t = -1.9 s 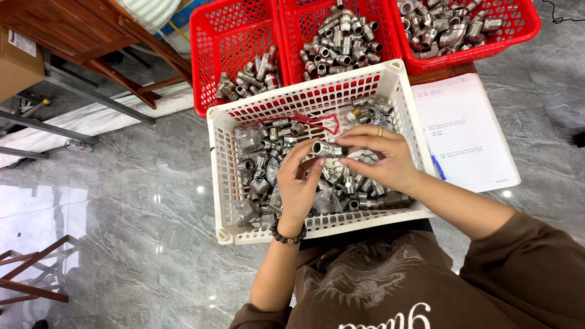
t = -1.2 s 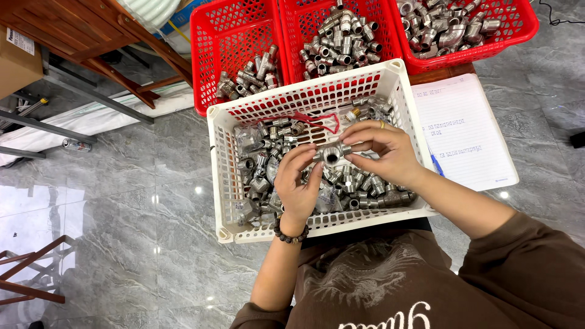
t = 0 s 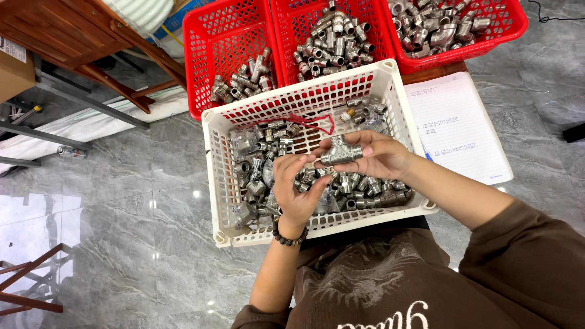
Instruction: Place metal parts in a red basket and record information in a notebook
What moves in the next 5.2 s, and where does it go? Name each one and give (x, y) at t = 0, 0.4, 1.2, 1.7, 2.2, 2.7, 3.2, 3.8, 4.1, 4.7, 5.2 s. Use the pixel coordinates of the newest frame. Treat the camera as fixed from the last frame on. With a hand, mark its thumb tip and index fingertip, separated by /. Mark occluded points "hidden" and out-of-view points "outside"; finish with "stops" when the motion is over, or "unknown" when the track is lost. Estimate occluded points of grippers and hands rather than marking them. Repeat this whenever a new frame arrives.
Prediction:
steel tee pipe fitting: (340, 152) (341, 140) (284, 59) (265, 84) hidden hidden hidden hidden hidden hidden hidden
blue ballpoint pen: (427, 154) (427, 154) (427, 154) (427, 154) (427, 154) (440, 122) (464, 110) (500, 84) (487, 86) (439, 124) hidden
left hand: (329, 174)/(307, 156) (323, 171)/(304, 157) (331, 176)/(328, 170) (334, 170)/(330, 167) (333, 173)/(335, 168) (343, 170)/(346, 165) (349, 181)/(348, 177) (346, 189)/(346, 182) (346, 188)/(345, 182) (346, 183)/(348, 180) (339, 183)/(338, 177)
right hand: (362, 152)/(329, 144) (357, 145)/(329, 133) (271, 74)/(284, 58) (263, 88)/(258, 66) (429, 108)/(432, 93) (423, 144)/(415, 137) (440, 105)/(442, 104) (442, 82)/(449, 94) (437, 84)/(445, 94) (419, 111)/(413, 102) (422, 95)/(413, 85)

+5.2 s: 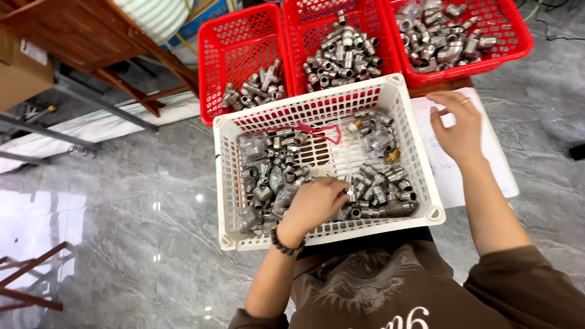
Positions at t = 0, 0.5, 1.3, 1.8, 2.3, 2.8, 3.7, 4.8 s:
long steel tee pipe fitting: hidden hidden (259, 146) (313, 130) (323, 136) (325, 129) (323, 153) (327, 130)
left hand: (347, 195)/(346, 188) (255, 176)/(261, 166) (266, 150)/(259, 142) (291, 134)/(294, 137) (324, 150)/(313, 132) (316, 150)/(306, 136) (317, 155)/(315, 139) (311, 149)/(302, 133)
right hand: (432, 110)/(423, 100) (336, 192)/(334, 177) (318, 171)/(311, 154) (329, 130)/(329, 115) (332, 128)/(326, 119) (338, 121)/(333, 107) (324, 164)/(324, 148) (337, 128)/(336, 110)

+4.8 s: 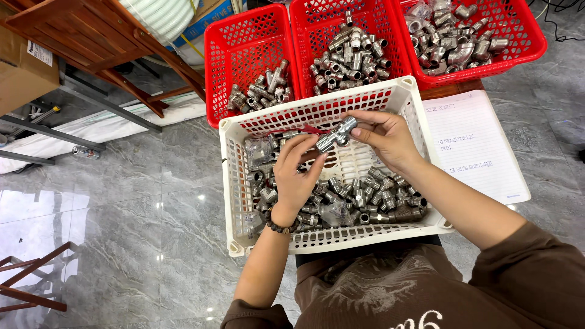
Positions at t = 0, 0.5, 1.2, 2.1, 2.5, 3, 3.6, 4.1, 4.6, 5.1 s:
blue ballpoint pen: hidden hidden hidden hidden (431, 141) (453, 127) (490, 115) (493, 115) (487, 114) (469, 125)
long steel tee pipe fitting: (337, 133) (333, 150) (288, 98) (257, 88) hidden hidden hidden hidden hidden hidden
left hand: (322, 153)/(314, 137) (319, 155)/(320, 135) (285, 124)/(282, 114) (260, 95)/(252, 93) (356, 225)/(358, 206) (367, 231)/(360, 216) stops
right hand: (348, 131)/(346, 112) (339, 163)/(345, 130) (351, 130)/(349, 110) (420, 148)/(431, 137) (427, 149)/(431, 144) (450, 131)/(452, 118) (474, 100)/(464, 102) (462, 95)/(460, 101) (451, 101)/(458, 113) (438, 107)/(443, 109)

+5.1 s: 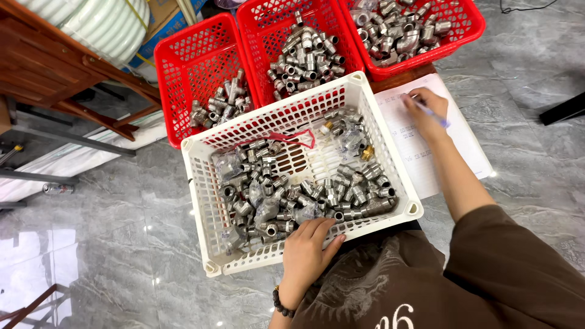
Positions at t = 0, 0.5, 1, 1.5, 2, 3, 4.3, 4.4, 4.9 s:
straight steel hex pipe fitting: hidden hidden hidden hidden (330, 155) (296, 143) (298, 156) (301, 158) (297, 149)
left hand: (342, 234)/(332, 221) (341, 234)/(333, 220) (331, 184)/(335, 178) (341, 171)/(341, 162) (327, 164)/(328, 154) (287, 156)/(282, 140) (296, 164)/(285, 151) (299, 166)/(289, 155) (285, 163)/(280, 146)
right hand: (398, 97)/(403, 99) (385, 127)/(377, 117) (363, 143)/(347, 142) (344, 168)/(340, 165) (334, 147)/(329, 137) (304, 153)/(300, 132) (303, 161)/(293, 142) (304, 161)/(293, 143) (308, 155)/(306, 133)

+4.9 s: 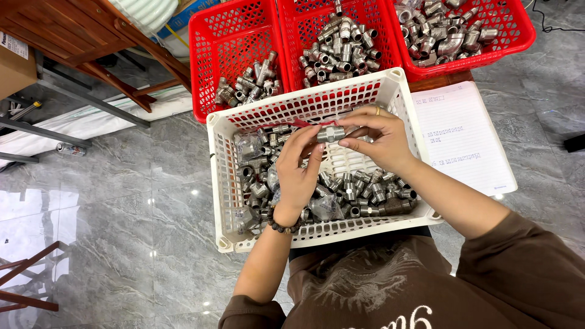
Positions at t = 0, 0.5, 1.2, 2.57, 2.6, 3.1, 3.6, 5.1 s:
left hand: (318, 145)/(316, 127) (322, 144)/(324, 142) (318, 142)/(320, 136) (320, 144)/(325, 141) (320, 144)/(324, 141) (344, 171)/(346, 168) (350, 194)/(349, 188) (366, 218)/(368, 214)
right hand: (339, 142)/(340, 120) (340, 134)/(343, 140) (337, 136)/(337, 139) (333, 91)/(326, 85) (333, 102)/(325, 99) (365, 186)/(360, 178) (414, 126)/(414, 111) (442, 139)/(459, 139)

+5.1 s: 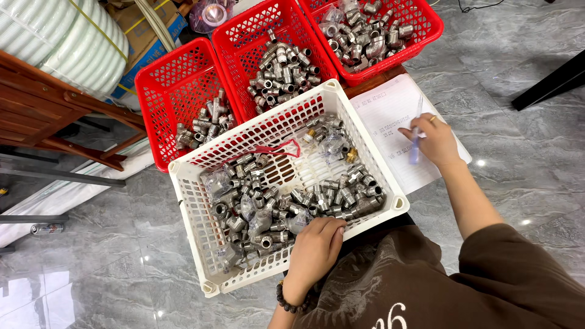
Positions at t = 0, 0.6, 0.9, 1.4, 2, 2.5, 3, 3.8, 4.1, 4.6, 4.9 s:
blue ballpoint pen: (417, 131) (432, 135) (436, 133) (432, 131) hidden hidden hidden hidden hidden hidden hidden
left hand: (339, 228)/(342, 223) (340, 227)/(341, 222) (340, 227)/(341, 222) (340, 227)/(341, 222) (340, 227)/(340, 222) (341, 227)/(341, 222) (343, 226)/(344, 222) (302, 203)/(297, 190) (298, 203)/(286, 192) (296, 205)/(286, 192) (297, 205)/(291, 191)
right hand: (396, 132)/(410, 129) (403, 124)/(408, 124) (401, 127)/(409, 134) (401, 129)/(408, 135) (375, 135)/(364, 133) (356, 131)/(347, 130) (358, 170)/(356, 173) (310, 205)/(302, 181) (310, 197)/(303, 183) (310, 197)/(304, 180) (309, 205)/(308, 184)

